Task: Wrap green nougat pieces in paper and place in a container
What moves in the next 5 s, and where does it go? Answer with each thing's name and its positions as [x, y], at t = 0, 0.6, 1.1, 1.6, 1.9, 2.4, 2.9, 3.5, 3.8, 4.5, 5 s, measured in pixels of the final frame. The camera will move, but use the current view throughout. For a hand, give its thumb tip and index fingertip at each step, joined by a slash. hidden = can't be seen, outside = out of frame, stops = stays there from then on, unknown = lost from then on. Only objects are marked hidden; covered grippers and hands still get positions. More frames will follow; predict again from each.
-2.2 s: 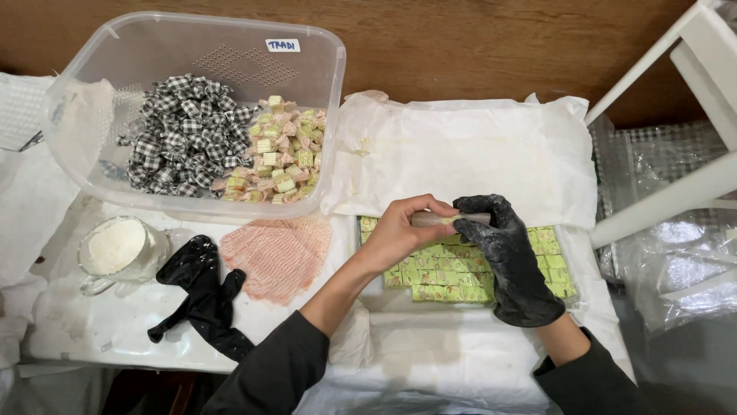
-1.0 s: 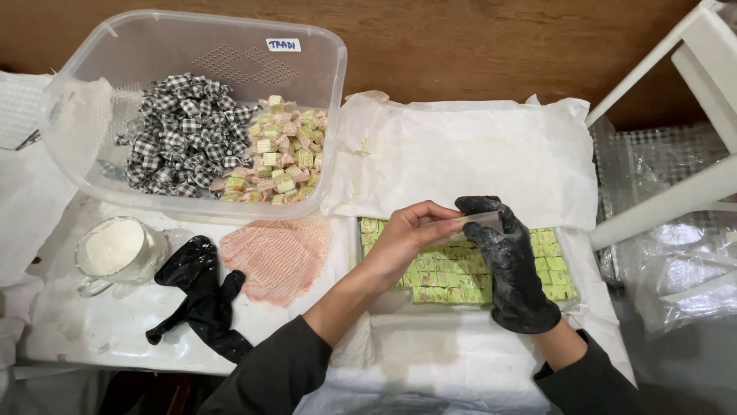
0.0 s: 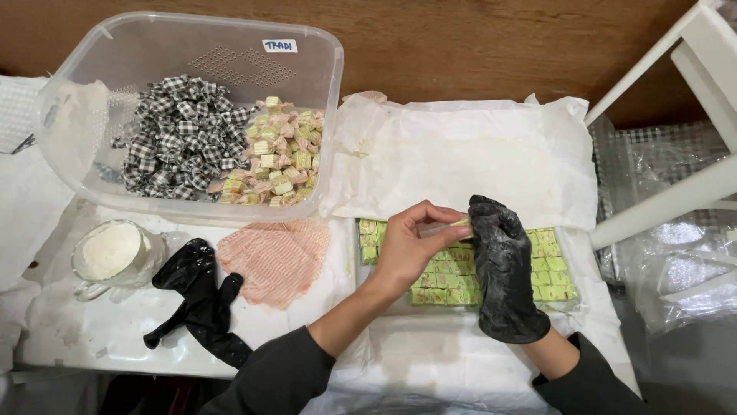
green nougat piece in translucent pink wrapper: [459, 224] [463, 225] [463, 224] [460, 229] [456, 233] [453, 237] [450, 221] [457, 220] [453, 217] [458, 226] [459, 223]
left hand: [469, 235]/[460, 224] [470, 236]/[458, 230] [468, 236]/[455, 227] [458, 228]/[455, 220] [456, 232]/[455, 218] [454, 233]/[457, 224] [449, 222]/[450, 213] [462, 230]/[455, 222] [460, 224]/[450, 218] [465, 231]/[457, 222] [468, 239]/[464, 232]
right hand: [478, 218]/[481, 207] [473, 226]/[470, 202] [520, 206]/[498, 195] [455, 243]/[472, 199] [486, 226]/[490, 193] [485, 226]/[473, 217] [473, 227]/[468, 214] [472, 208]/[482, 200] [474, 206]/[465, 184] [475, 219]/[471, 205] [480, 218]/[470, 203]

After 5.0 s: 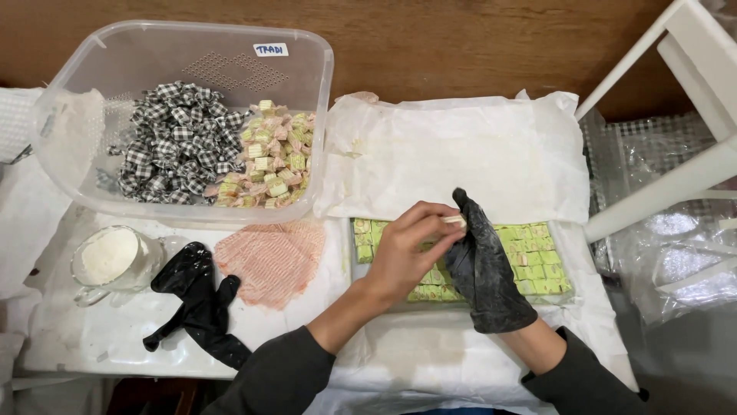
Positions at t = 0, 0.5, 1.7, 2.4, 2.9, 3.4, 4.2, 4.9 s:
left hand: [461, 237]/[457, 231] [457, 237]/[457, 239] [463, 239]/[455, 249] [462, 239]/[450, 212] [447, 229]/[447, 224] [455, 240]/[447, 221] [451, 241]/[448, 219] [454, 227]/[451, 216]
right hand: [475, 216]/[465, 201] [478, 218]/[468, 206] [492, 233]/[481, 229] [478, 212]/[467, 212] [467, 202]/[460, 203] [456, 203]/[439, 202] [467, 195]/[463, 194] [468, 204]/[471, 185]

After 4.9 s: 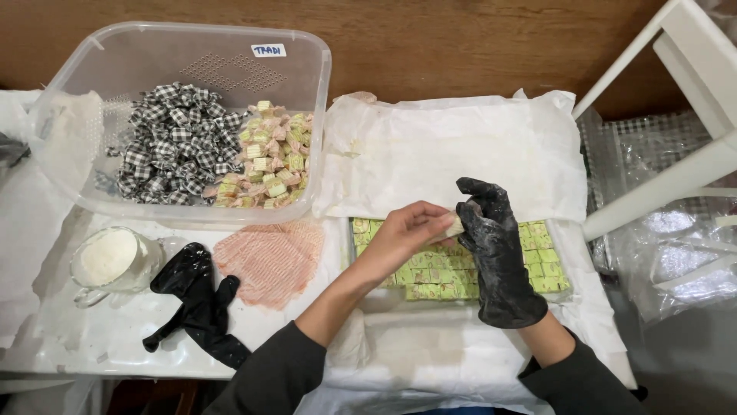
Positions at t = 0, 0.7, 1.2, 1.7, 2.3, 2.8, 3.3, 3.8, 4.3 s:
left hand: [451, 222]/[449, 211] [454, 235]/[452, 223] [459, 242]/[449, 222] [453, 235]/[442, 218] [456, 241]/[446, 227] [455, 240]/[449, 228] [454, 241]/[451, 233] [455, 243]/[453, 235] [450, 237]/[446, 218]
right hand: [466, 200]/[468, 181] [457, 206]/[458, 185] [463, 198]/[466, 179] [479, 192]/[461, 191] [468, 206]/[466, 214] [472, 220]/[468, 227] [474, 208]/[470, 226] [473, 209]/[470, 239] [492, 194]/[464, 212]

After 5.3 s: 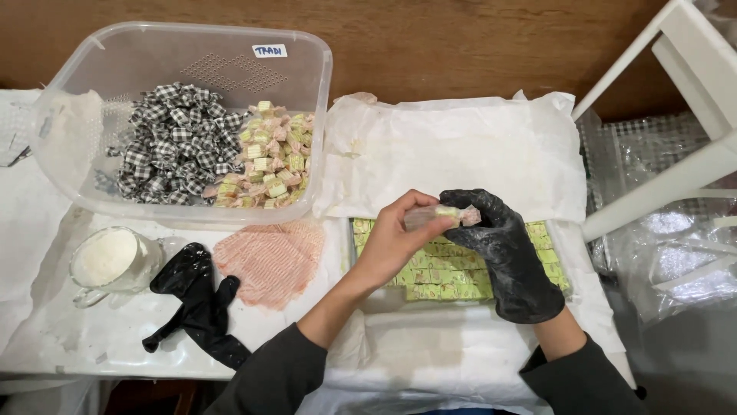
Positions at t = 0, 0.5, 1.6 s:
left hand: [448, 226]/[440, 204] [453, 221]/[450, 218] [456, 230]/[452, 213]
right hand: [444, 229]/[454, 190] [457, 216]/[462, 208] [484, 217]/[472, 233]

